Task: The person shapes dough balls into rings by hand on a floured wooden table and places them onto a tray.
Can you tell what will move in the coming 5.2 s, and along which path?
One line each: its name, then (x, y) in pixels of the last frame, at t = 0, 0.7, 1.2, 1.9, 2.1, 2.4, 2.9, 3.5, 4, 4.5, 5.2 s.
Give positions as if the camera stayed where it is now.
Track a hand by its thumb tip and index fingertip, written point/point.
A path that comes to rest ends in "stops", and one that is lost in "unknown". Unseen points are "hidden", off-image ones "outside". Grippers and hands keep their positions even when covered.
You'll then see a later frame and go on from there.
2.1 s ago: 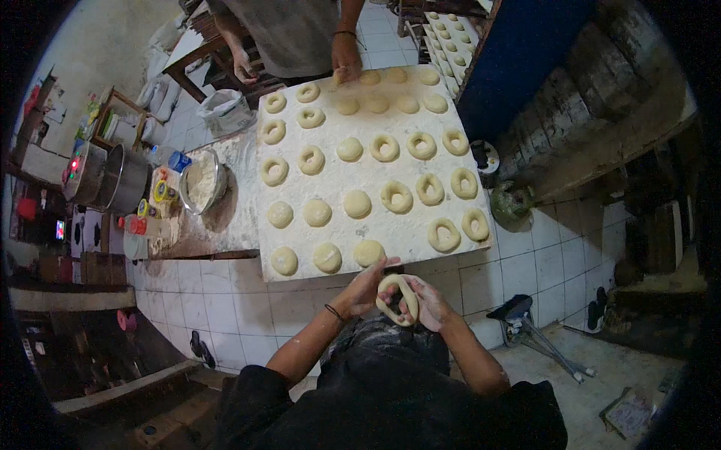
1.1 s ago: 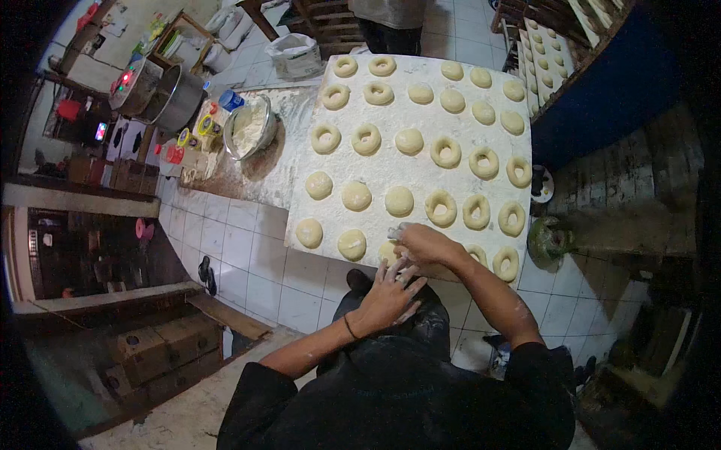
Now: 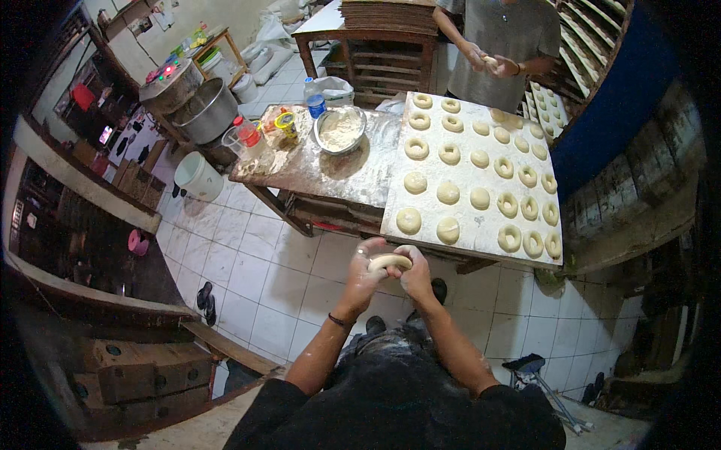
dough piece: (390, 263) (434, 264) (482, 287) (482, 231) stops
dough piece: (480, 198) (480, 198) (480, 198) (480, 198) (475, 208) (487, 201) (433, 203) (384, 225) (454, 207) (480, 213) (481, 198)
dough piece: (480, 159) (480, 159) (480, 159) (480, 159) (480, 159) (480, 159) (480, 159) (480, 159) (480, 159) (480, 159) (468, 171)
left hand: (381, 265)/(377, 241) (412, 221)/(431, 231) (478, 248)/(490, 257) (469, 256)/(472, 241) (473, 249)/(472, 237) (479, 207)/(469, 197) (417, 202)/(412, 181) (353, 202)/(384, 206) (424, 186)/(447, 193) (475, 196)/(465, 190) (471, 226)/(471, 213)
right hand: (397, 266)/(398, 247) (469, 227)/(447, 212) (493, 258)/(480, 257) (477, 199)/(472, 188) (475, 212)/(471, 205) (483, 211)/(481, 203) (441, 214)/(441, 199) (401, 207)/(386, 210) (481, 202)/(474, 203) (493, 213)/(491, 207) (471, 174)/(470, 166)

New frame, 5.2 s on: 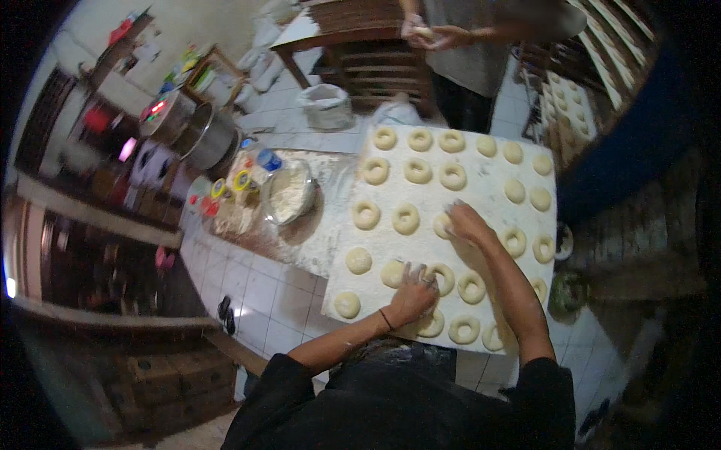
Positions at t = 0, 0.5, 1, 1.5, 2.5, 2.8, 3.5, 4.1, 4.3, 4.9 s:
dough piece: (444, 226) (415, 275) (341, 302) (287, 325) (306, 322) (379, 286) (447, 226) stops
dough piece: (386, 318) (386, 318) (386, 318) (386, 318) (386, 318) (386, 318) (386, 318) (390, 323) (400, 308) (349, 317)
left hand: (430, 302)/(433, 286) (415, 278)/(411, 263) (351, 302)/(348, 286) (271, 322)/(276, 304) (289, 302)/(315, 285) (354, 264)/(367, 266) (445, 223)/(437, 201) (427, 249)/(428, 230) (396, 278)/(396, 264) (354, 321)/(346, 298)
right hand: (448, 229)/(449, 218) (418, 276)/(420, 262) (357, 300)/(345, 289) (310, 318)/(308, 297) (337, 290)/(321, 279) (415, 265)/(415, 260) (470, 232)/(478, 218) (394, 323)/(390, 318) (400, 319)/(401, 305) (364, 310)/(362, 301)

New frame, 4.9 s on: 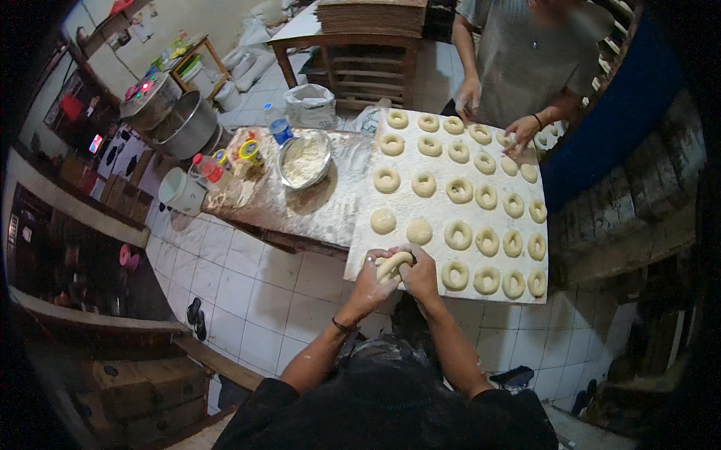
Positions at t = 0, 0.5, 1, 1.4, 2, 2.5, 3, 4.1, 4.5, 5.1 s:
dough piece: (393, 265) (343, 319) (352, 320) (400, 322) (418, 273) stops
dough piece: (374, 266) (374, 266) (374, 266) (374, 266) (374, 266) (370, 272) (375, 271) (314, 338) (345, 291) (376, 270)
left hand: (392, 274)/(383, 252) (305, 304)/(336, 289) (323, 277)/(350, 288) (380, 286)/(406, 297) (411, 280)/(404, 259) (408, 315)/(404, 297) (377, 275)/(364, 260) (303, 308)/(329, 306) (321, 271)/(333, 270) (371, 262)/(359, 244)
right hand: (400, 264)/(397, 254) (362, 291)/(351, 267) (377, 285)/(358, 272) (424, 289)/(412, 293) (448, 269)/(455, 252) (372, 275)/(369, 265) (380, 276)/(379, 265) (317, 308)/(313, 293) (379, 270)/(370, 270) (397, 257)/(401, 244)

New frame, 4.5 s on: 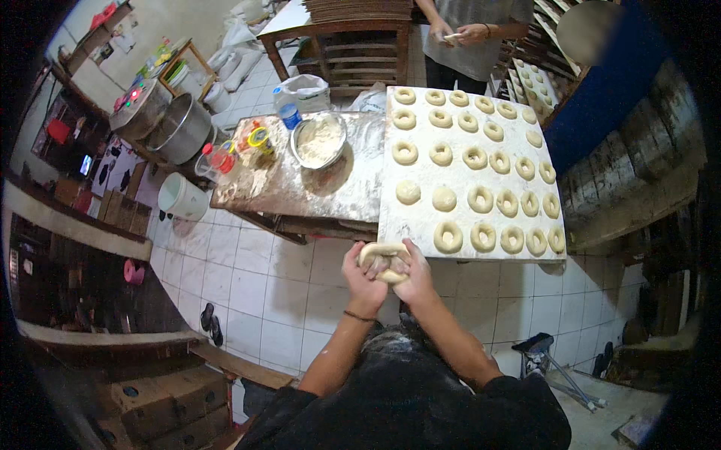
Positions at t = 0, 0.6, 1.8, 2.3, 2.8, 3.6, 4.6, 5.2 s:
dough piece: (384, 262) (405, 241) hidden (410, 236) stops
dough piece: (444, 198) (444, 198) (392, 230) (346, 288) (374, 240) (448, 194) stops
dough piece: (408, 192) (408, 192) (408, 192) (408, 192) (408, 192) (408, 192) (401, 202) (359, 284)
left hand: (356, 245)/(369, 242) (398, 234)/(383, 218) (390, 240)/(384, 217) (307, 271)/(348, 260) (331, 208)/(357, 204) (443, 201)/(438, 179) (408, 201)/(393, 190) (342, 291)/(332, 273)
right hand: (413, 238)/(404, 239) (425, 224)/(426, 212) (401, 235)/(399, 221) (364, 252)/(350, 236) (412, 227)/(397, 222) (477, 190)/(480, 179) (408, 207)/(405, 197) (362, 282)/(361, 270)

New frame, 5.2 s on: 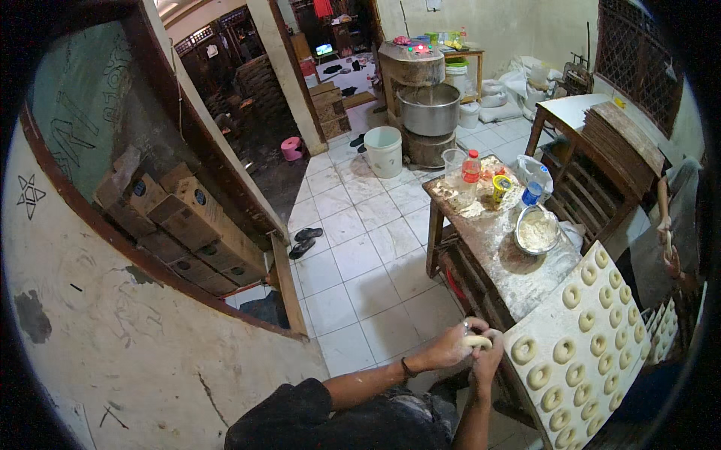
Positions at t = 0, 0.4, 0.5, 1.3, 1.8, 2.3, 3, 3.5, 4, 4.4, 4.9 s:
dough piece: (478, 342) (460, 344) (472, 347) (547, 327) (540, 326) (548, 321) (548, 321) (548, 321) (548, 321) hidden hidden
left hand: (471, 335)/(478, 318) (447, 313)/(466, 310) (449, 320)/(470, 321) (537, 304)/(546, 317) (539, 319)/(536, 302) (533, 333)/(540, 322) (497, 422)/(500, 421) (540, 445)/(542, 448) (545, 447)/(546, 448) (546, 443)/(547, 445) outside
right hand: (477, 343)/(485, 336) (503, 332)/(484, 320) (517, 328)/(499, 314) (566, 325)/(559, 326) (555, 335)/(563, 330) (576, 361)/(581, 356) (526, 437)/(527, 433) outside (556, 449)/(566, 442) outside outside

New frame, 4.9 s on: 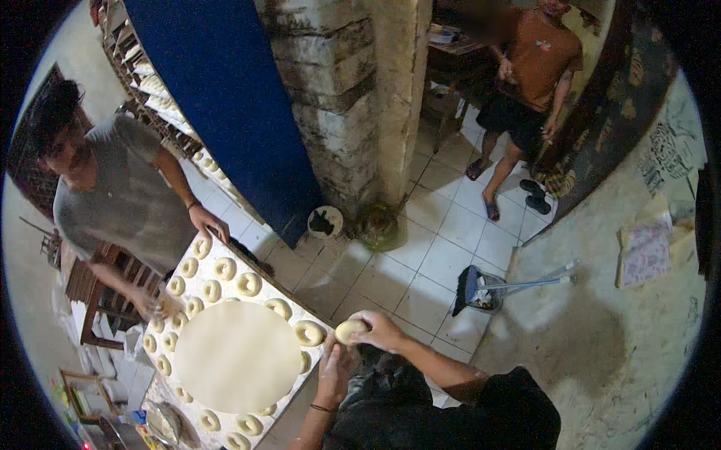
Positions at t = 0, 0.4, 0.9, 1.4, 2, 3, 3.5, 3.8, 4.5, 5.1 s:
dough piece: (350, 331) (376, 318) (384, 319) (345, 407) (295, 426) (242, 399) (219, 398) (217, 379) (316, 365) (322, 334)
left hand: (338, 348)/(340, 337) (381, 323)/(368, 306) (367, 322)/(365, 297) (307, 398)/(332, 388) (268, 420)/(280, 421) (227, 388)/(245, 379) (191, 377)/(209, 380) (198, 372)/(203, 378) (299, 348)/(307, 341) (325, 351)/(319, 334)
right hand: (352, 336)/(349, 320) (380, 321)/(379, 308) (388, 321)/(390, 303) (343, 374)/(328, 375) (307, 407)/(304, 409) (228, 386)/(226, 379) (205, 375)/(200, 365) (220, 352)/(217, 353) (331, 345)/(322, 345) (354, 307)/(352, 299)

